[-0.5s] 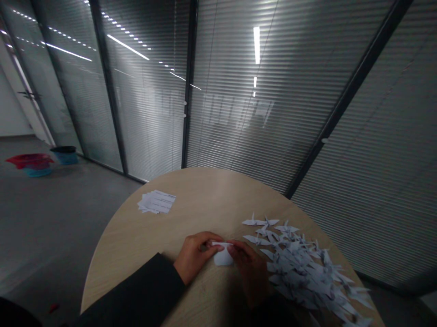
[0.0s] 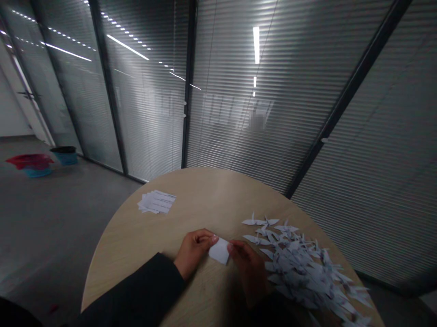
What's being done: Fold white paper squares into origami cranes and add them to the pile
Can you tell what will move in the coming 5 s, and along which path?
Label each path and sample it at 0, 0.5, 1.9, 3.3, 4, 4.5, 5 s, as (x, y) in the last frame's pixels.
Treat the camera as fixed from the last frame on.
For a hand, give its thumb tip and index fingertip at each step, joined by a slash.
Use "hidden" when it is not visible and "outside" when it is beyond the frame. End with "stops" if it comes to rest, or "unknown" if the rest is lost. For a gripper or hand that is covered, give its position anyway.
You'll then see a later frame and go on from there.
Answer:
white printed paper square: (219, 251) (218, 254) (227, 243) (218, 236) (216, 238) (224, 239) (221, 242)
left hand: (221, 238)/(217, 243) (217, 235)/(213, 249) (220, 237)/(221, 240) (216, 228)/(217, 232) (219, 234)/(217, 246) (228, 254)/(223, 235) (221, 239)/(220, 240)
right hand: (229, 243)/(227, 245) (227, 245)/(225, 246) (237, 240)/(234, 240) (233, 241)/(233, 249) (220, 250)/(222, 244) (228, 248)/(224, 248) (228, 243)/(229, 250)

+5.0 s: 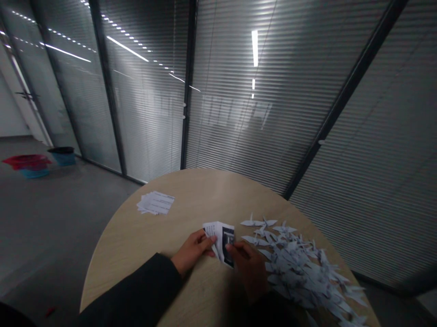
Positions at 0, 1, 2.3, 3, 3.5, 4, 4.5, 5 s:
white printed paper square: (220, 243) (228, 252) (222, 248) (221, 254) (224, 253) (226, 257) (220, 264) (215, 257)
left hand: (220, 239)/(219, 241) (218, 249)/(224, 242) (219, 245)/(217, 244) (219, 242)/(218, 245) (218, 246)/(217, 238) (220, 249)/(220, 239) (219, 241)/(217, 251) (220, 242)/(215, 243)
right hand: (227, 243)/(228, 250) (241, 243)/(241, 242) (226, 247)/(224, 249) (226, 246)/(224, 251) (227, 244)/(225, 250) (227, 244)/(224, 249) (221, 251)/(219, 256) (221, 252)/(219, 258)

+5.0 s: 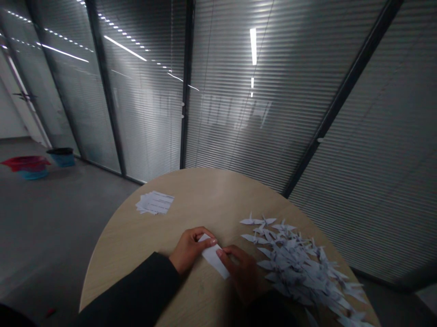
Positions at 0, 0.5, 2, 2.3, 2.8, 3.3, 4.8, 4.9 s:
white printed paper square: (214, 256) (213, 244) (217, 256) (217, 257) (220, 255) (216, 247) (219, 247) (220, 249)
left hand: (219, 241)/(214, 242) (212, 230)/(207, 232) (217, 241)/(215, 246) (217, 243)/(216, 248) (215, 237)/(213, 242) (209, 227)/(204, 236) (213, 229)/(220, 231) (213, 228)/(221, 233)
right hand: (220, 250)/(218, 256) (230, 242)/(226, 245) (227, 245)/(226, 251) (225, 245)/(224, 250) (227, 244)/(225, 249) (231, 240)/(229, 245) (231, 243)/(230, 232) (231, 242)/(230, 233)

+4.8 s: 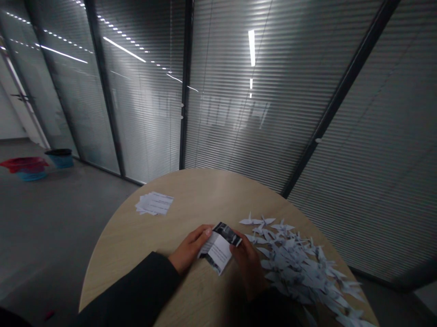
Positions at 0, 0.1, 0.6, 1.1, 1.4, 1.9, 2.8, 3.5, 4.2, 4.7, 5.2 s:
white printed paper square: (218, 247) (219, 249) (216, 255) (213, 256) (211, 256) (214, 255) (220, 266) (216, 271) (219, 268) (217, 272) (216, 280)
left hand: (213, 229)/(219, 231) (212, 228)/(220, 233) (214, 232)/(218, 239) (212, 229)/(215, 243) (214, 235)/(214, 240) (212, 230)/(213, 234) (217, 236)/(219, 243) (220, 252)/(216, 248) (218, 241)/(215, 245) (221, 246)/(217, 252) (219, 242)/(213, 252)
right hand: (230, 243)/(229, 233) (230, 242)/(230, 233) (228, 244)/(223, 234) (226, 246)/(218, 238) (226, 246)/(218, 238) (226, 243)/(221, 241) (226, 243)/(225, 240) (223, 250)/(222, 237) (221, 250)/(217, 248) (217, 250)/(219, 249) (212, 262)/(216, 271)

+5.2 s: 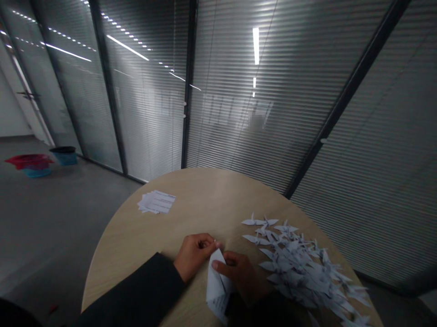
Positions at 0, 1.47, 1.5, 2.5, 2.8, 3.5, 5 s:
white printed paper square: (218, 281) (226, 259) (225, 260) (220, 264) (217, 254) (213, 256) (213, 271)
left hand: (221, 243)/(216, 252) (220, 245)/(216, 241) (221, 247)/(217, 242) (223, 248)/(217, 254) (218, 237)/(212, 244) (220, 239)/(212, 247) (221, 242)/(219, 249)
right hand: (214, 263)/(219, 271) (232, 243)/(232, 241) (232, 244)/(232, 241) (225, 248)/(225, 245) (227, 248)/(225, 246) (223, 251)/(214, 253) (218, 252)/(219, 264)

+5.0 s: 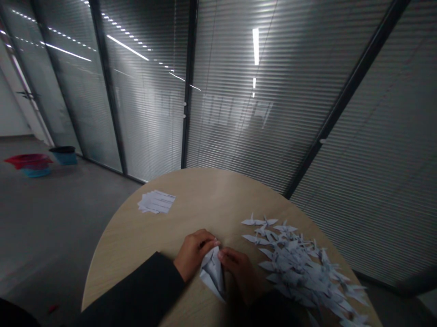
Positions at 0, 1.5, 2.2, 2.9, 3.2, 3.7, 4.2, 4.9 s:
white printed paper square: (213, 271) (219, 266) (216, 248) (220, 245) (219, 249) (221, 253) (221, 259) (222, 257)
left hand: (221, 241)/(219, 249) (220, 244)/(214, 251) (215, 233)/(208, 239) (216, 231)/(213, 223) (212, 225)/(216, 227) (210, 221)/(215, 235) (222, 246)/(221, 246) (223, 247)/(217, 249)
right hand: (218, 252)/(218, 264) (223, 247)/(220, 257) (225, 247)/(221, 244) (231, 241)/(229, 248) (230, 242)/(229, 250) (232, 242)/(233, 242) (230, 243)/(229, 241) (230, 245)/(228, 242)

